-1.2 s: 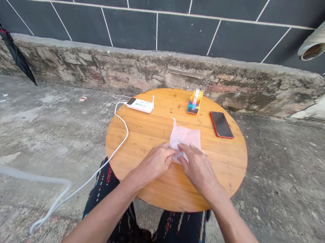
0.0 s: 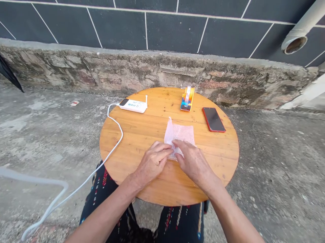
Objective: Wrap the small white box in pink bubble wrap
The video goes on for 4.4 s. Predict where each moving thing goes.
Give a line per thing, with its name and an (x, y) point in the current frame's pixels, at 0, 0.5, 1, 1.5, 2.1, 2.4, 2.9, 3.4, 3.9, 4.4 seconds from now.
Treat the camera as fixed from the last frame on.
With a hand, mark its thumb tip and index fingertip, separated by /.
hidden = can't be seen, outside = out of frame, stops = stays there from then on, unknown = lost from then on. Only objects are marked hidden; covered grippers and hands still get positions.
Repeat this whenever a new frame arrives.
pink bubble wrap sheet: (179, 138) (180, 139) (181, 144) (179, 141) (179, 140) (179, 140) (176, 139) (173, 137) stops
left hand: (168, 153)/(177, 153) (167, 154)/(176, 154) (167, 154)/(176, 155) (168, 153)/(176, 156) (169, 154)/(175, 158) (169, 153)/(175, 158) (169, 153)/(175, 158) (168, 153)/(175, 155) (167, 153)/(177, 145) (163, 152)/(173, 147)
right hand: (179, 152)/(172, 143) (182, 151)/(172, 143) (205, 172)/(199, 169) (193, 164)/(190, 159) (188, 156)/(191, 159) (184, 155)/(186, 159) (182, 152)/(181, 153) (177, 153)/(171, 152) (179, 157)/(174, 144) (176, 154)/(170, 140)

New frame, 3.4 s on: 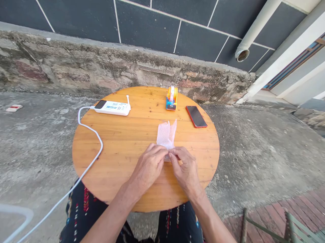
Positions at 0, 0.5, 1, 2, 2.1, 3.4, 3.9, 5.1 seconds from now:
left hand: (164, 155)/(170, 156) (163, 156)/(172, 146) (159, 156)/(168, 148) (163, 153)/(169, 152) (163, 153)/(169, 152) (162, 154)/(171, 140) (162, 155)/(168, 146) (162, 154)/(173, 153)
right hand: (173, 154)/(167, 154) (176, 158)/(169, 145) (171, 154)/(164, 142) (175, 154)/(169, 150) (174, 155)/(168, 150) (176, 140)/(171, 144) (171, 140)/(167, 145) (176, 137)/(170, 138)

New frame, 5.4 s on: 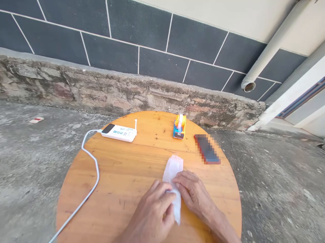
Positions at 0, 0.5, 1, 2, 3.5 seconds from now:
pink bubble wrap sheet: (174, 182) (174, 182) (175, 183) (176, 183) (171, 206)
small white box: (175, 194) (175, 195) (175, 198) (177, 204) (173, 229)
left hand: (166, 203)/(178, 205) (167, 201)/(180, 202) (166, 202)/(180, 201) (167, 203)/(181, 203) (165, 236)/(183, 218)
right hand: (179, 183)/(171, 184) (179, 196)/(172, 187) (183, 209)/(179, 192) (177, 223)/(177, 193) (181, 225)/(174, 211)

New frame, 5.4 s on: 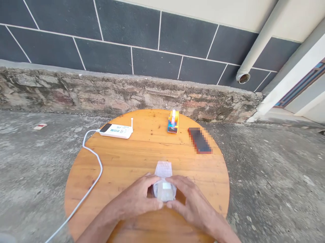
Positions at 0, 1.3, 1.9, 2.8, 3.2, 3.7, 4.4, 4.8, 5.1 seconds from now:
right hand: (169, 204)/(165, 182) (167, 182)/(164, 182) (166, 169)/(161, 170) (168, 159)/(164, 160) (165, 162)/(163, 164) (167, 160)/(163, 161) (160, 162)/(162, 170) (160, 165)/(158, 160) (161, 162)/(158, 160)

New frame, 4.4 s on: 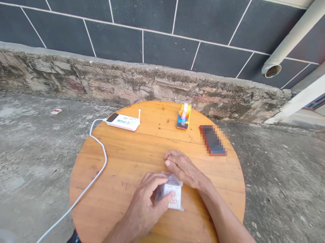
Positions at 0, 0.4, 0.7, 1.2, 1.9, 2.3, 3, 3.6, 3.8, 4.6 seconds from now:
right hand: (168, 162)/(170, 171) (168, 164)/(165, 158) (169, 161)/(166, 159) (172, 163)/(169, 160) (177, 161)/(172, 163) (170, 164)/(168, 155) (172, 164)/(168, 159) (172, 166)/(168, 163) (173, 171)/(168, 167) (174, 178)/(167, 180)

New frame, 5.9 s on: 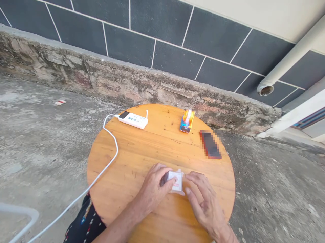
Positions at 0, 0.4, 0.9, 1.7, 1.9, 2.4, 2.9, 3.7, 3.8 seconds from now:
left hand: (173, 180)/(175, 175) (170, 178)/(173, 168) (168, 178)/(176, 175) (166, 186)/(175, 171) (166, 186)/(174, 171) (165, 188)/(174, 171) (162, 188)/(170, 162) stops
right hand: (190, 190)/(185, 178) (180, 190)/(181, 173) (180, 189)/(179, 173) (180, 188)/(176, 175) (179, 192)/(178, 172) (180, 195)/(182, 172) (179, 190)/(181, 168) (175, 189)/(180, 168) (175, 189)/(180, 167)

